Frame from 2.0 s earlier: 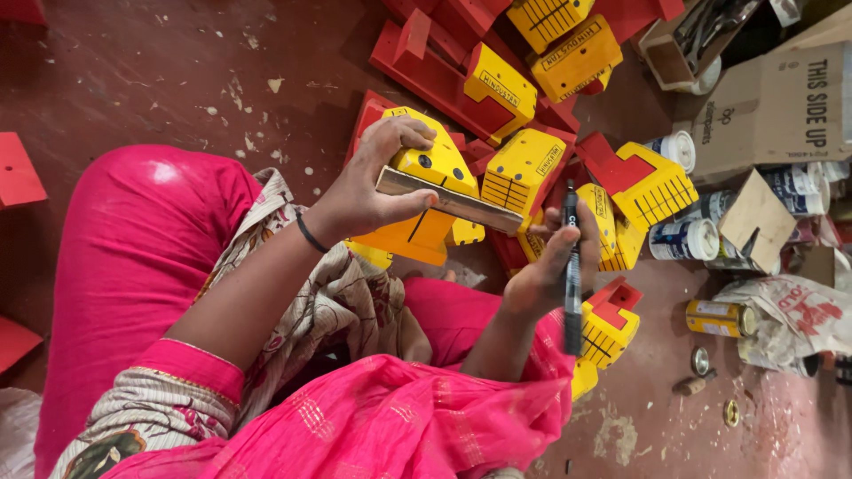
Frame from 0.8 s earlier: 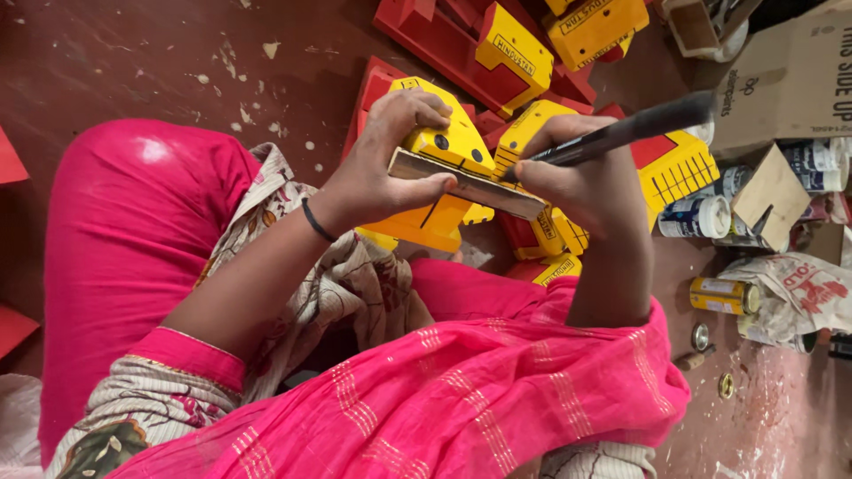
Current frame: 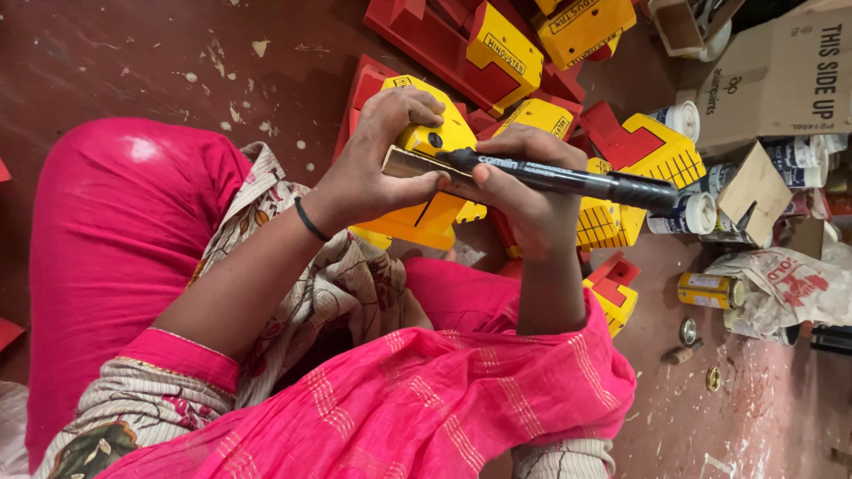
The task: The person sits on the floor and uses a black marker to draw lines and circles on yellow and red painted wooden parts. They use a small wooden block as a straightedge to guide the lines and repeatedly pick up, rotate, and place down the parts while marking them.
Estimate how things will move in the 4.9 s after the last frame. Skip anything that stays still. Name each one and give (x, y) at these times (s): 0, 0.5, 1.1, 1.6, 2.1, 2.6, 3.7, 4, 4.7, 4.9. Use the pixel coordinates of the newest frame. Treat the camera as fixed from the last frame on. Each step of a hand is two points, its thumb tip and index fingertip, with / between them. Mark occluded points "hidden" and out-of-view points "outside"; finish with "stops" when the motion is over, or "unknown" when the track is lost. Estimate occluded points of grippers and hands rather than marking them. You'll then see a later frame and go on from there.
black permanent marker: (559, 180) (534, 159) (635, 214) (545, 234) (581, 240) (528, 172) (599, 254) (541, 250) (559, 253) (575, 249)
wooden straightedge block: (453, 178) (449, 178) (461, 184) (453, 192) (456, 192) (450, 188) (467, 197) (454, 203) stops
yellow and red wooden toy truck: (419, 149) (416, 148) (426, 153) (428, 158) (429, 156) (418, 153) (434, 160) stops
left hand: (439, 185)/(432, 124) (442, 183)/(433, 124) (443, 188)/(435, 127) (434, 194)/(430, 111) (435, 195)/(431, 117) (435, 196)/(434, 119) (447, 198)/(443, 121) (434, 207)/(426, 115) stops
right hand: (479, 168)/(482, 149) (450, 166)/(456, 145) (576, 179)/(576, 159) (518, 202)/(526, 185) (558, 198)/(571, 171) (456, 167)/(457, 156) (571, 208)/(574, 186) (516, 220)/(531, 202) (550, 220)/(563, 197) (542, 225)/(546, 207)

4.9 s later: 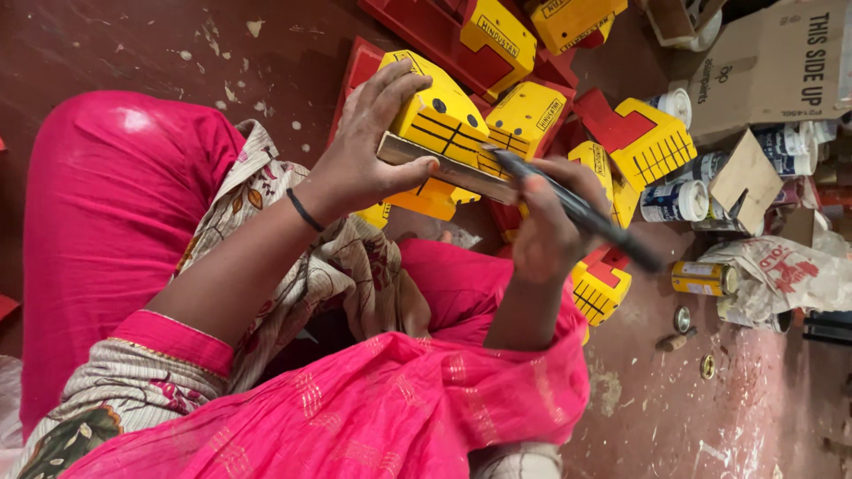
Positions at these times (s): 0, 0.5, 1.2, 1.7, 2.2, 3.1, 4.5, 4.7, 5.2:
black permanent marker: (570, 205) (521, 123) (561, 131) (575, 149) (555, 222) (494, 188) (485, 221) (483, 218) (483, 228)
yellow and red wooden toy truck: (429, 125) (418, 118) (428, 119) (433, 122) (430, 124) (421, 114) (443, 106) stops
left hand: (430, 170)/(423, 80) (431, 170)/(426, 78) (434, 169)/(427, 82) (431, 171)/(425, 84) (429, 170)/(422, 85) (372, 185)/(393, 45) (388, 181)/(424, 68) stops
right hand: (537, 181)/(540, 165) (452, 135)/(452, 118) (486, 153)/(486, 131) (513, 170)/(511, 152) (551, 200)/(562, 175) (492, 172)/(503, 159) (464, 185)/(491, 173) (461, 185)/(487, 173) (464, 190)/(491, 181)

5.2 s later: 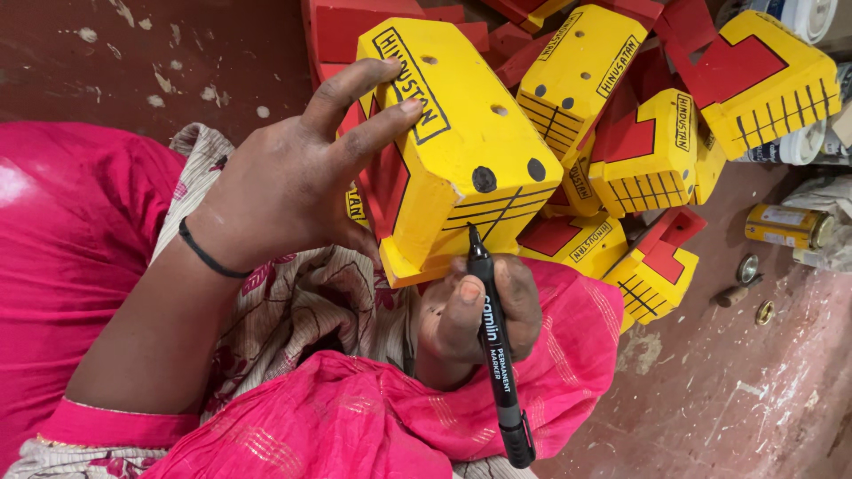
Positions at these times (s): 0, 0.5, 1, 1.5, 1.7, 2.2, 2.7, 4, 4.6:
black permanent marker: (498, 346) (487, 348) (498, 365) (518, 276) (501, 322) (584, 309) (595, 265) (596, 273) (687, 335)
wooden straightedge block: hidden hidden hidden (251, 330) (298, 378) (476, 281) (491, 226) (498, 228) (505, 251)
left hand: (377, 251)/(411, 109) (380, 254)/(414, 106) (378, 259)/(395, 96) (91, 283)/(119, 231) (84, 342)/(136, 309) (398, 293)/(390, 232) (472, 260)/(434, 210) (489, 253)/(485, 176) (485, 251)/(480, 177)
right hand: (475, 282)/(513, 268) (458, 288)/(497, 269) (494, 342)/(530, 306) (533, 228)/(542, 199) (525, 282)/(547, 249) (524, 272)/(567, 240) (556, 220)/(588, 206) (563, 223)/(593, 205) (638, 297)/(631, 263)

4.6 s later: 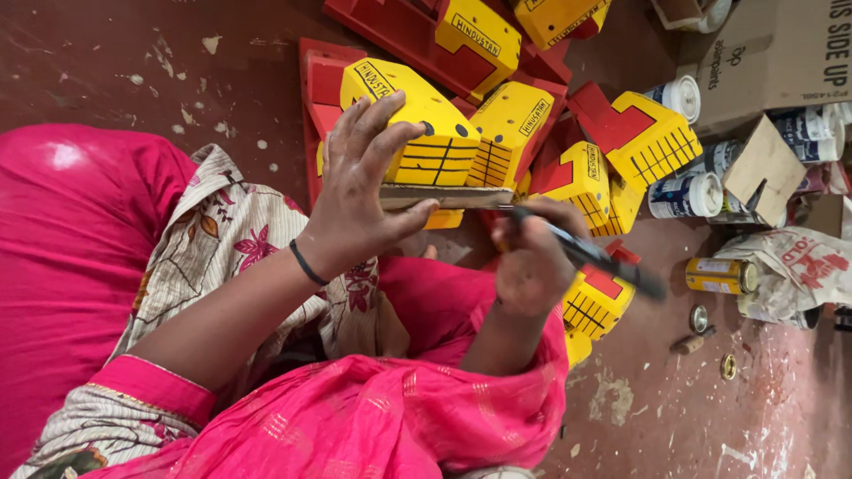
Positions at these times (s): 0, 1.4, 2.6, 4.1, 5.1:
black permanent marker: (583, 250) (605, 156) (531, 151) (582, 170) (627, 175)
right hand: (542, 221)/(537, 203) (544, 167)/(604, 136) (514, 154)/(512, 146) (533, 177)/(551, 161) (644, 163)/(641, 159)

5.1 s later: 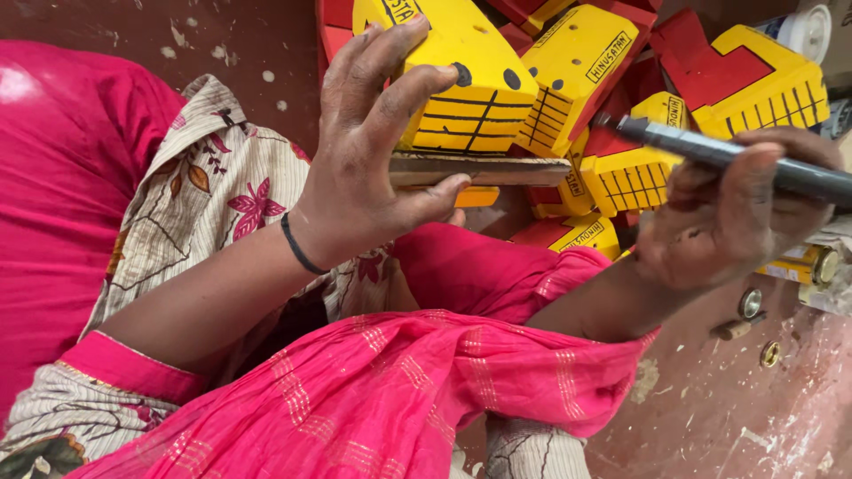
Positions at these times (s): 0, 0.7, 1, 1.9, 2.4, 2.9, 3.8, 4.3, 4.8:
black permanent marker: (732, 158) (619, 189) (593, 206) (578, 151) (581, 157) (584, 154) (552, 191) (601, 155) (591, 152)
wooden straightedge block: (477, 170) (472, 223) (462, 211) (458, 179) (458, 178) (460, 180) (463, 184) (469, 173) (463, 178)
yellow and red wooden toy truck: (442, 73) (426, 78) (426, 78) (426, 78) (426, 78) (435, 76) (440, 72) stops
left hand: (456, 182)/(442, 80) (449, 230)/(424, 171) (426, 234)/(399, 199) (424, 198)/(386, 170) (436, 190)/(381, 107) (431, 183)/(393, 40) (440, 188)/(397, 31) (445, 181)/(407, 25) (445, 184)/(401, 38)
right hand: (768, 146)/(759, 136) (610, 159)/(611, 159) (595, 172)/(591, 173) (569, 121)/(570, 119) (579, 123)/(580, 125) (579, 126)/(581, 121) (529, 197)/(524, 169) (522, 177)/(533, 143) (493, 174)/(504, 144)

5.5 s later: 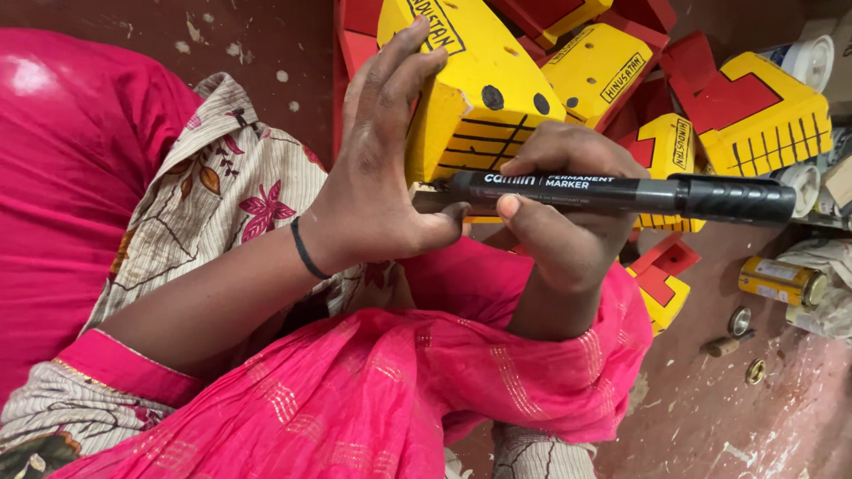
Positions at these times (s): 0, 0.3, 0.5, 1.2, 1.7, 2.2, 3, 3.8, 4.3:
black permanent marker: (615, 193) (678, 196) (686, 199) (694, 217) (597, 216) (639, 223) (602, 194) (580, 209) (581, 213)
yellow and red wooden toy truck: (466, 90) (464, 95) (463, 93) (464, 100) (465, 97) (465, 99) (461, 112) (454, 106) (459, 103)
left hand: (461, 206)/(432, 61) (459, 208)/(423, 67) (460, 207)/(424, 67) (457, 207)/(422, 70) (462, 209)/(424, 69) (458, 208)/(421, 70) (447, 208)/(400, 102) (447, 222)/(404, 136) (454, 220)/(422, 116)
right hand: (517, 207)/(533, 174) (576, 201)/(588, 177) (573, 202)/(591, 181) (602, 201)/(612, 207) (509, 215)/(524, 184) (540, 216)/(561, 186) (599, 161)/(604, 140) (578, 175)/(587, 166) (580, 173)/(590, 166)

